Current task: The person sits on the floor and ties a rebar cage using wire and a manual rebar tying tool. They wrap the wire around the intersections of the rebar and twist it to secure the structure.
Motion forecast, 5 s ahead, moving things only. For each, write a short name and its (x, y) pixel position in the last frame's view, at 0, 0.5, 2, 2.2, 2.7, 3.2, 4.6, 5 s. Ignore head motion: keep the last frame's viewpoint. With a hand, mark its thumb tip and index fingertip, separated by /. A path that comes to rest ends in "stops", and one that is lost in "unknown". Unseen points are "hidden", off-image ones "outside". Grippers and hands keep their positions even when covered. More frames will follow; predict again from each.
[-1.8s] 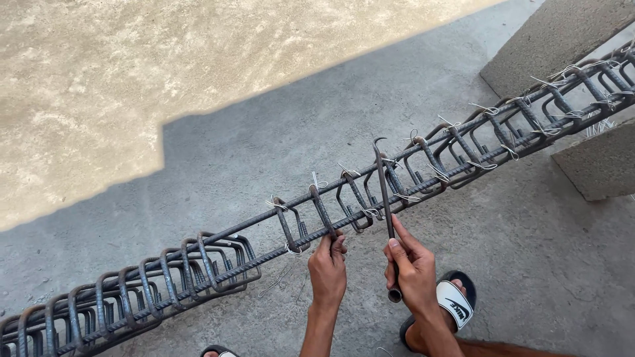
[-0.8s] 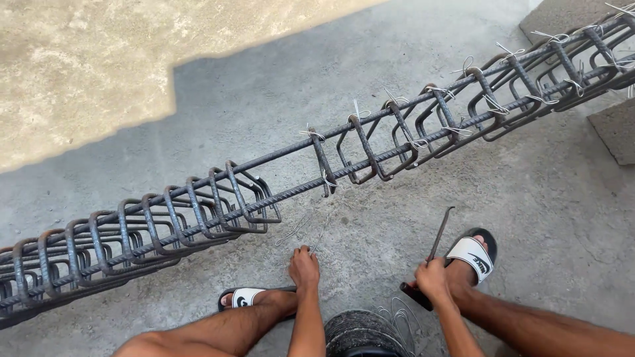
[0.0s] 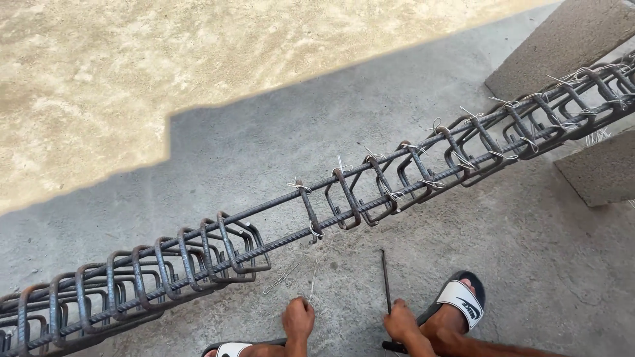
T-handled metal rebar tying hook: (387, 296) (390, 315) stops
folded silver tie wire: (313, 286) (353, 293) (358, 220) (358, 221) (359, 219) (369, 221) (363, 216) (363, 213)
left hand: (308, 306)/(306, 309) (351, 302)/(350, 301) (330, 213)/(327, 213) (330, 213)/(327, 214) (335, 214)/(327, 212) (331, 211)/(336, 206) (347, 209)/(338, 213) (364, 226)/(342, 222)
right hand: (390, 316)/(395, 304) (357, 284)/(361, 290) (371, 224)/(368, 237) (370, 222)/(369, 234) (373, 224)/(369, 232) (373, 230)/(374, 221) (369, 222)/(368, 214) (362, 219)/(362, 212)

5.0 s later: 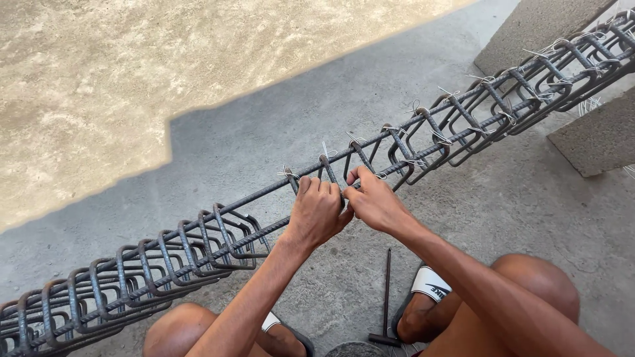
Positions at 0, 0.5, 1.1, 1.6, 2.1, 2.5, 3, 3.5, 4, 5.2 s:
left hand: (351, 202)/(331, 198) (352, 196)/(331, 198) (346, 195)/(336, 196) (349, 192)/(340, 198) (346, 194)/(336, 194) (349, 190)/(340, 190) (347, 185)/(341, 190) (342, 188)/(341, 192) (340, 187)/(339, 190) (343, 181)/(339, 192)
right hand: (348, 194)/(349, 187) (360, 201)/(348, 190) (349, 195)/(346, 185) (349, 200)/(347, 189) (346, 199)/(346, 190) (343, 189)/(343, 184) (348, 185)/(345, 182) (351, 192)/(347, 190) (350, 190)/(349, 196) (379, 303)/(390, 301)

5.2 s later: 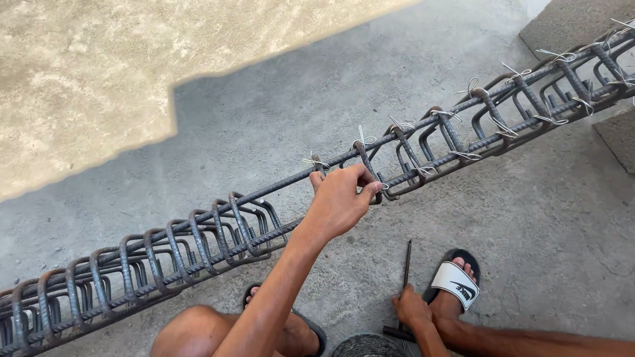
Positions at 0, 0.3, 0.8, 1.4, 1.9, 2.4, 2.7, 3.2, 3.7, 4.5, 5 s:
T-handled metal rebar tying hook: (405, 286) (406, 292) (411, 283) (516, 294) (489, 278) (481, 280) (488, 275) (509, 270) (511, 267) (407, 178) (410, 175)
folded silver tie wire: (382, 186) (385, 190) (389, 184) (390, 190) (390, 187) (389, 192) (387, 186) (389, 196) (381, 195) (389, 205) (389, 205)
left hand: (379, 183)/(373, 194) (382, 183)/(376, 194) (384, 187)/(375, 197) (390, 187)/(383, 194) (388, 185)/(383, 195) (385, 185)/(380, 194) (379, 180)/(377, 191) (379, 180)/(373, 189) (380, 184)/(373, 193) (379, 224)/(375, 226) (379, 227)/(378, 224)
right hand: (395, 298)/(406, 296) (398, 302)/(409, 299) (410, 294)/(402, 300) (618, 342)/(526, 315) (565, 289)/(470, 276) (570, 289)/(470, 282) (582, 295)/(485, 287) (577, 286)/(503, 270) (622, 307)/(505, 267) (422, 239)/(403, 191) (428, 241)/(407, 189)

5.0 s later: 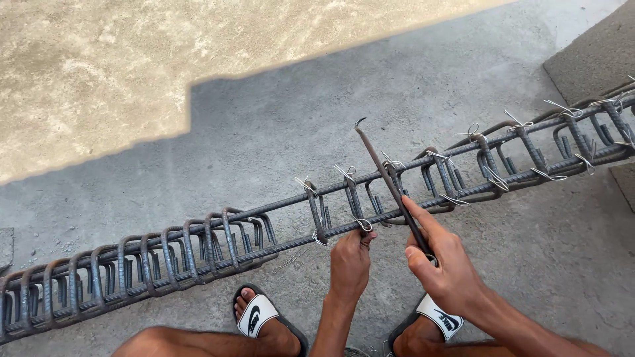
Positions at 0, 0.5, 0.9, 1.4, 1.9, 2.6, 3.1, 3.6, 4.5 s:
T-handled metal rebar tying hook: (395, 193) (382, 211) (399, 182) (371, 204) (375, 270) (382, 248) (375, 250) (371, 257) (367, 251)
left hand: (371, 236)/(371, 234) (375, 235)/(371, 236) (368, 226)/(375, 222) (377, 229)/(381, 228) (356, 224)/(366, 215) (371, 225)/(373, 218) (364, 220)/(377, 214) (364, 222)/(376, 214) (366, 225)/(369, 215)
right hand: (412, 258)/(399, 203) (402, 260)/(390, 215) (425, 245)/(411, 196) (395, 303)/(393, 228) outside/(403, 308) (392, 328)/(402, 276) (390, 330)/(398, 280) (380, 335)/(392, 282) (383, 332)/(393, 278)

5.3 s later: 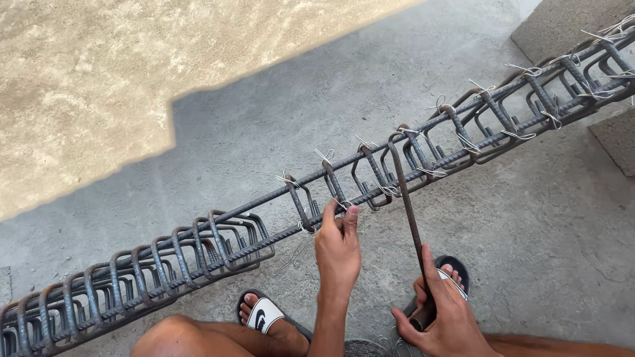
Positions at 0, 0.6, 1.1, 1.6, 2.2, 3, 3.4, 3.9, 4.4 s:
T-handled metal rebar tying hook: (412, 223) (408, 224) (406, 224) (405, 222) (400, 221) (400, 220) (408, 226) (498, 272) (389, 273)
left hand: (356, 208)/(336, 202) (358, 211)/(345, 205) (362, 203)/(354, 202) (365, 202)/(353, 205) (366, 205)/(347, 202) (369, 209)/(342, 201) (337, 276)/(332, 293) (286, 269)/(279, 259) (289, 271)/(283, 261)
right hand: (397, 316)/(425, 246) (395, 318)/(422, 246) (395, 315)/(420, 246) (394, 317)/(418, 244) (391, 318)/(417, 243) (393, 322)/(417, 247) (397, 324)/(423, 247) (453, 348)/(501, 294) (361, 309)/(398, 284)

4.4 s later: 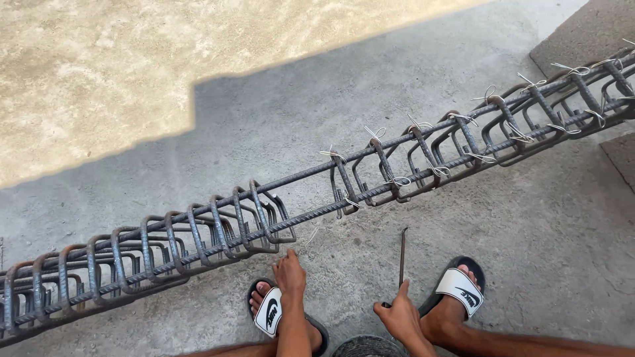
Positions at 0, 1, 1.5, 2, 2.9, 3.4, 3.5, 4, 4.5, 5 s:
folded silver tie wire: hidden (394, 263) (424, 224) (416, 214) (409, 224) (410, 225) (403, 233) (382, 272) (372, 268) (369, 268)
rectangular steel rebar stirrup: (273, 211) (278, 219) (283, 212) (317, 200) (315, 201) (312, 202) (322, 225) (313, 211) stops
left hand: (299, 268)/(294, 257) (286, 248)/(265, 174) (285, 243)/(263, 166) (327, 232)/(310, 160) (322, 233)/(302, 162) (331, 237)/(304, 154) (349, 225)/(321, 168) (368, 256)/(392, 241) (357, 246)/(379, 258) (365, 248)/(378, 271)
right hand: (376, 307)/(411, 284) (419, 283)/(410, 294) (444, 243)/(439, 251) (438, 231)/(431, 238) (431, 243)/(424, 244) (427, 247)/(423, 249) (418, 253)/(414, 262) (392, 273)/(385, 290) (382, 281)/(371, 294) (381, 285)/(378, 303)

